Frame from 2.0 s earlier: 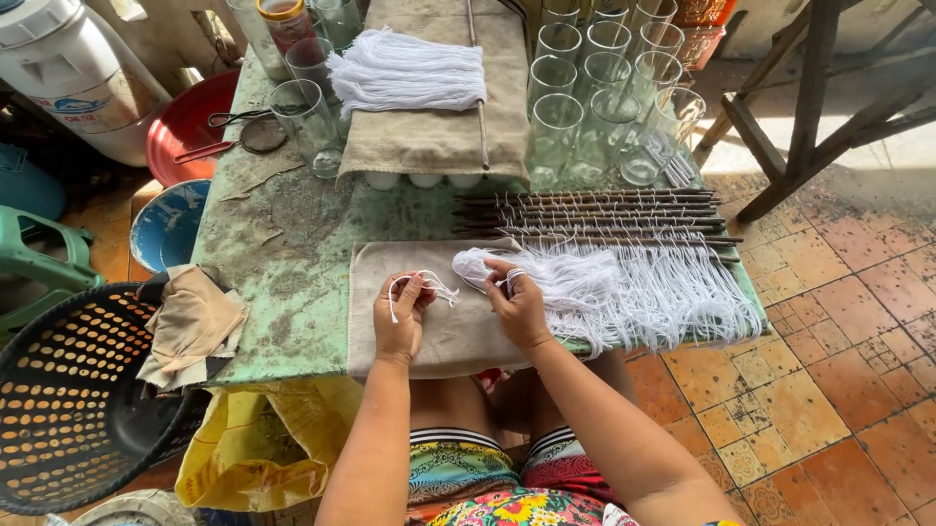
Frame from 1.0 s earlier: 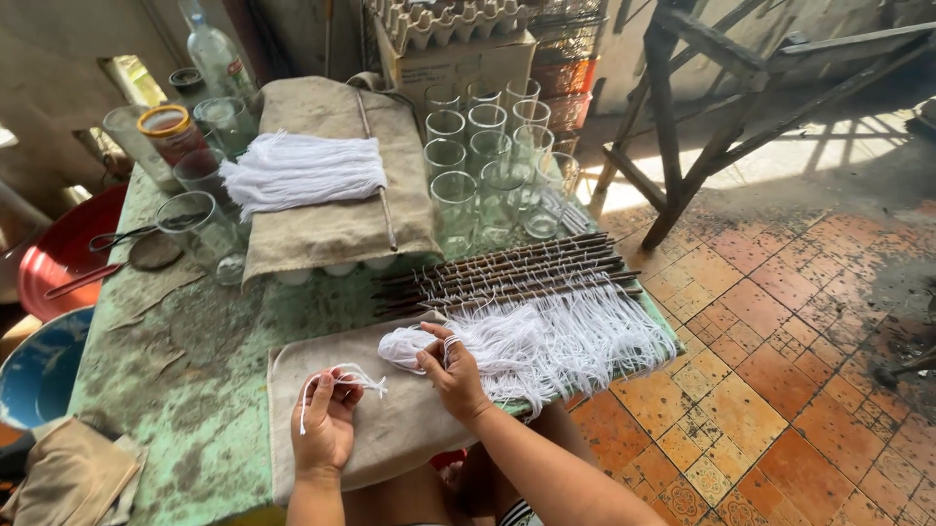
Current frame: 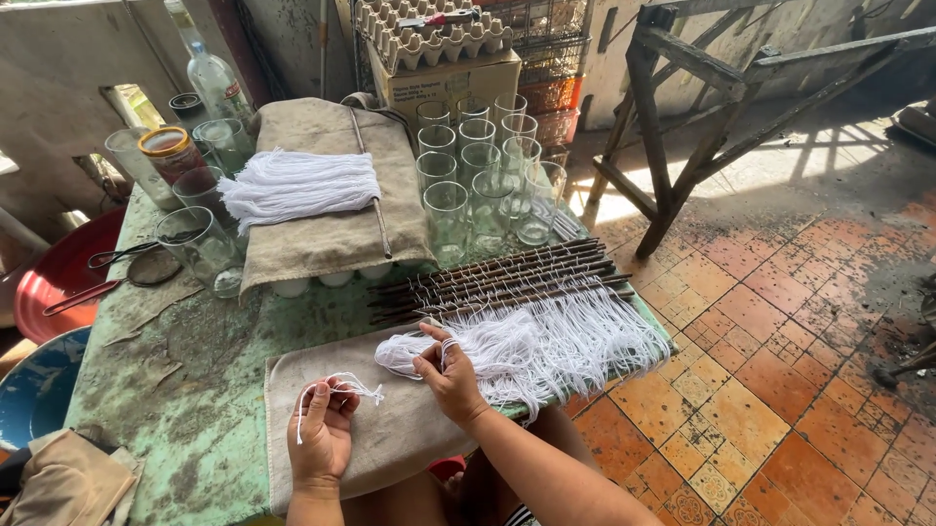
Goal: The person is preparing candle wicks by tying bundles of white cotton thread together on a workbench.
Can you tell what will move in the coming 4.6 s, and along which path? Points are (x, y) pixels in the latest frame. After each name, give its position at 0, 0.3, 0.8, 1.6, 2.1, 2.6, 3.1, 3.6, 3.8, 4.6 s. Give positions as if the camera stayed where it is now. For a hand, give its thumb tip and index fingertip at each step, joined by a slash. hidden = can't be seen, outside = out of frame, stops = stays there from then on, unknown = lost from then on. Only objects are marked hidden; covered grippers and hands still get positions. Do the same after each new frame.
white cotton thread strand: (339, 380) (339, 381) (338, 379) (338, 379) (337, 380) (337, 380) (339, 373) (349, 391) (366, 400) (385, 405)
bunch of tied white wicks: (446, 349) (447, 349) (447, 347) (447, 348) (446, 348) (448, 348) (420, 368) (432, 388) (442, 388) (432, 398)
left hand: (322, 386)/(326, 383) (322, 387)/(325, 383) (322, 387)/(325, 383) (322, 387)/(325, 383) (322, 387)/(325, 383) (322, 387)/(327, 382) (346, 373)/(350, 362) (346, 382)/(348, 388) (346, 390)/(351, 393) (383, 396)/(394, 394)
right hand: (416, 360)/(420, 326) (416, 360)/(420, 325) (416, 359)/(420, 326) (416, 359)/(420, 325) (416, 359)/(419, 325) (416, 359)/(420, 325) (386, 382)/(383, 368) (396, 395)/(392, 389) (408, 392)/(403, 386) (395, 408)/(396, 404)

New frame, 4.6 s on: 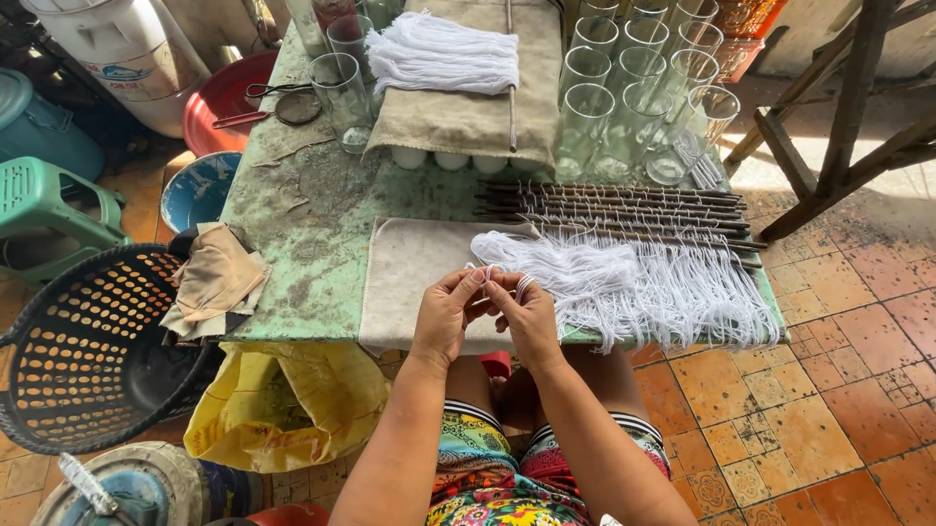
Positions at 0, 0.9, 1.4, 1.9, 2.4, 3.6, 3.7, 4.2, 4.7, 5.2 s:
white cotton thread strand: (480, 278) (482, 264) (444, 254) (490, 286) (499, 282) (317, 116) (344, 142) (399, 241) stops
bunch of tied white wicks: (524, 286) (555, 275) (517, 290) (525, 287) (530, 285) (674, 274) (664, 269) (546, 286) (563, 314) (560, 314)
left hand: (482, 268)/(492, 270) (474, 265)/(477, 263) (446, 248)/(418, 238) (483, 270)/(495, 284) (497, 277)/(497, 277) (285, 103)/(289, 99) (298, 105)/(304, 106) (505, 265)/(532, 231) (388, 294)/(376, 301) (440, 290)/(432, 289)
right hand: (488, 284)/(489, 281) (521, 274)/(519, 266) (488, 295)/(486, 294) (497, 284)/(491, 287) (500, 282)/(497, 289) (666, 249)/(662, 253) (643, 251)/(638, 256) (515, 294)/(511, 290) (554, 288)/(556, 293) (559, 281)/(550, 279)

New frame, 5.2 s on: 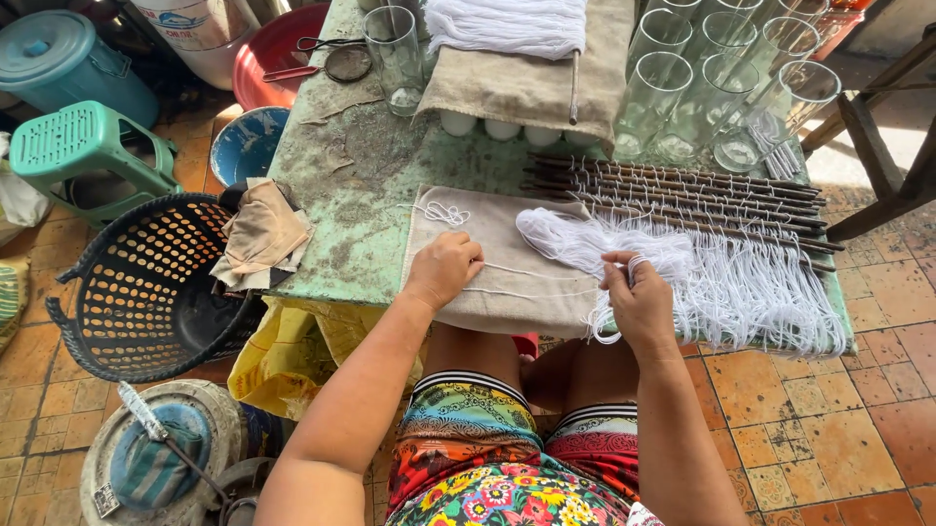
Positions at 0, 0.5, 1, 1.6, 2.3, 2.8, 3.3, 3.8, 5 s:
white cotton thread strand: (443, 213) (443, 213) (443, 213) (443, 213) (443, 213) (443, 213) (443, 213) (443, 213) (484, 227)
bunch of tied white wicks: (608, 302) (579, 283) (629, 291) (597, 287) (564, 319) (608, 272) (618, 280) (593, 286) (621, 288)
left hand: (482, 266)/(474, 264) (409, 284)/(404, 282) (409, 272)/(401, 275) (562, 263)/(576, 263) (585, 304)/(589, 300) (560, 269)/(562, 265) (571, 268)/(572, 265) (578, 268)/(581, 264) (475, 214)/(467, 220)
right hand: (611, 268)/(601, 265) (558, 285)/(545, 277) (613, 280)/(619, 241) (557, 282)/(583, 237) (564, 284)/(541, 277) (570, 269)/(571, 270) (573, 273)/(573, 267) (603, 285)/(592, 302) (605, 266)/(599, 244)

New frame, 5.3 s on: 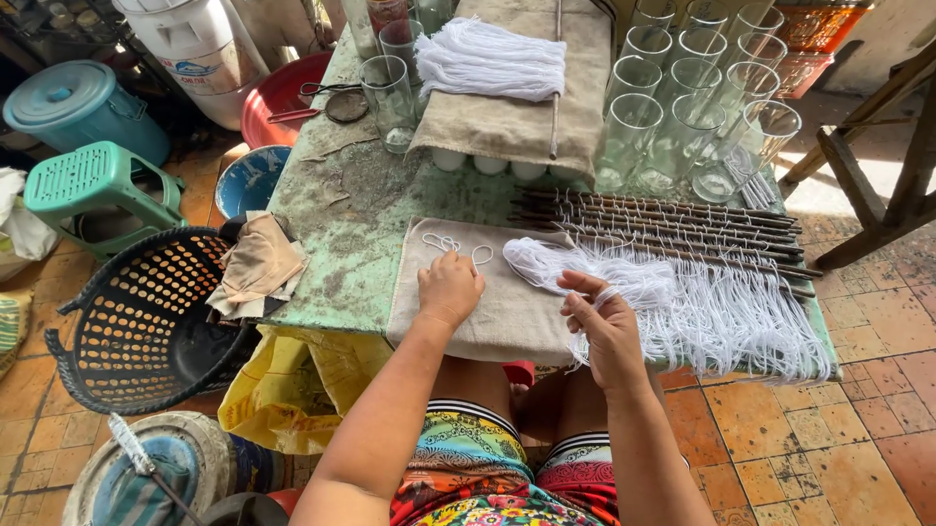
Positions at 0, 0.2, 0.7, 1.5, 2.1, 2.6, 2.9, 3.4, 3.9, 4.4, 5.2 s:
white cotton thread strand: (456, 250) (457, 259) (477, 331) (537, 300) (506, 313) (514, 313) (498, 276) (482, 306) (528, 309) (547, 299) (557, 301)
bunch of tied white wicks: (591, 319) (560, 309) (558, 310) (597, 327) (594, 326) (594, 327) (618, 333) (575, 323) (579, 313) (580, 318) (588, 319)
left hand: (484, 278)/(470, 281) (532, 314)/(525, 312) (503, 289)/(498, 292) (503, 289)/(503, 309) (434, 315)/(430, 313) (464, 293)/(459, 293) (448, 276)/(442, 275) (549, 302)/(561, 284) (557, 309)/(555, 300) (546, 296)/(544, 289) (553, 304)/(553, 303)
right hand: (571, 296)/(567, 273) (522, 337)/(528, 282) (516, 324)/(528, 276) (599, 290)/(591, 292) (604, 297)/(599, 298) (598, 297)/(590, 295) (660, 295)/(651, 293) (539, 314)/(538, 313) (564, 310)/(560, 313) (556, 305)/(556, 303) (564, 298)/(565, 302)

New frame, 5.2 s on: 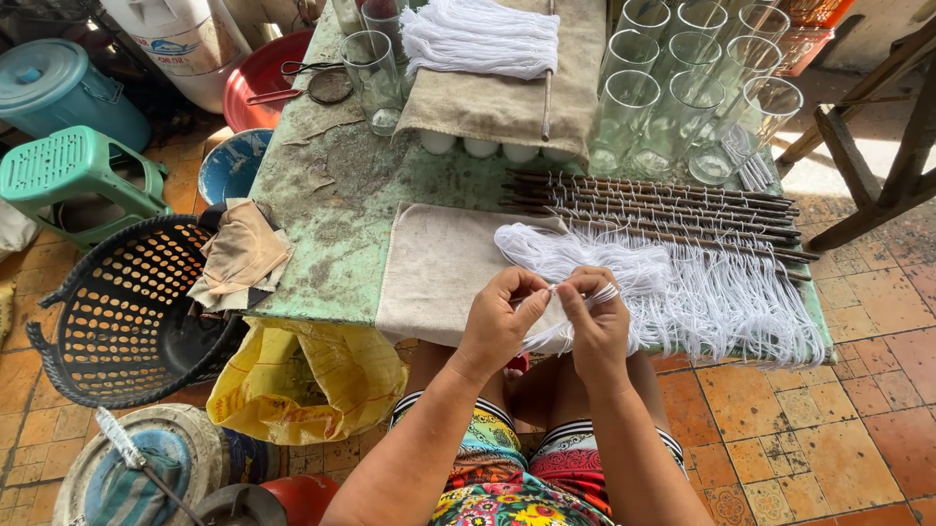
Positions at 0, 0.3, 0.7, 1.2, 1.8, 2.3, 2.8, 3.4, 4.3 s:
white cotton thread strand: (553, 289) (547, 308) hidden hidden hidden hidden hidden hidden hidden
bunch of tied white wicks: (585, 307) (559, 316) (694, 312) (582, 263) (570, 268) (570, 247) (577, 272) (575, 271) (548, 272)
loose bundle of white thread: (584, 259) (584, 259) (584, 259) (594, 257) (589, 262) (591, 250) (595, 278) stops
left hand: (549, 292)/(549, 291) (556, 290)/(557, 286) (507, 274)/(508, 271) (532, 266)/(534, 263) (543, 269)/(538, 267) (540, 255)/(536, 248) (534, 267)/(531, 266) (532, 264)/(530, 265) (304, 122)/(307, 129)
right hand: (560, 286)/(561, 290) (569, 302)/(553, 303) (830, 274)/(864, 250) (568, 271)/(566, 226) (543, 274)/(545, 268) (538, 246)/(539, 245) (552, 269)/(550, 270) (540, 280)/(545, 259) (520, 289)/(525, 265)

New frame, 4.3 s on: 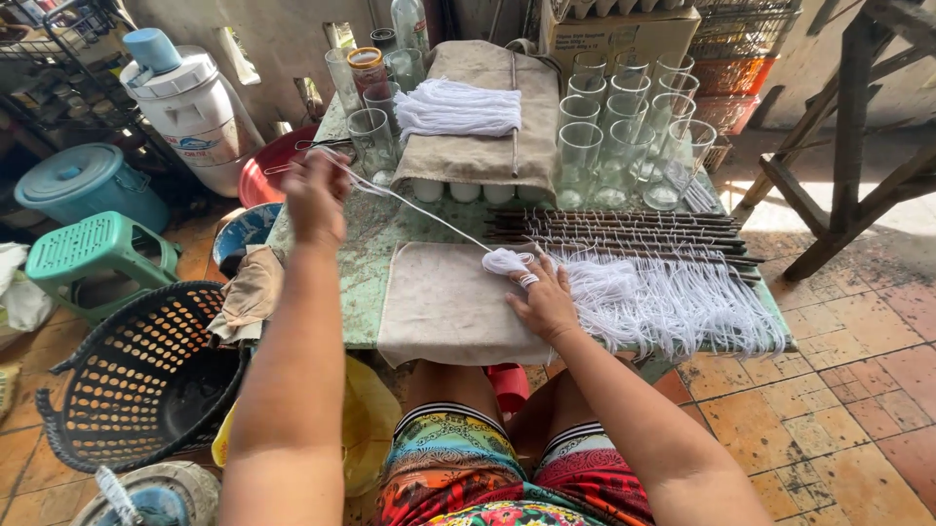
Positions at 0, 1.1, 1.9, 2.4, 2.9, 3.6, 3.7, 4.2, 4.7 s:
bunch of tied white wicks: (528, 281) (594, 281) (714, 282) (816, 326) (655, 244) (565, 333) (563, 339) (559, 342) (546, 333)
white cotton thread strand: (402, 200) (498, 234) (517, 227) (397, 178) (427, 248) (429, 268) stops
left hand: (320, 150)/(323, 156) (423, 222)/(424, 224) (317, 109)/(322, 107) (299, 112)/(301, 111) (434, 207)/(434, 210) (439, 299)/(439, 309) (414, 305)/(411, 306) (451, 312)/(444, 313) (392, 318)/(388, 318)
right hand: (504, 297)/(508, 277) (610, 224)/(601, 222) (779, 214)/(775, 214) (864, 227)/(835, 225) (621, 230)/(610, 228) (560, 301)/(561, 309) (563, 311)/(565, 316) (569, 310)/(564, 315) (516, 333)/(517, 345)

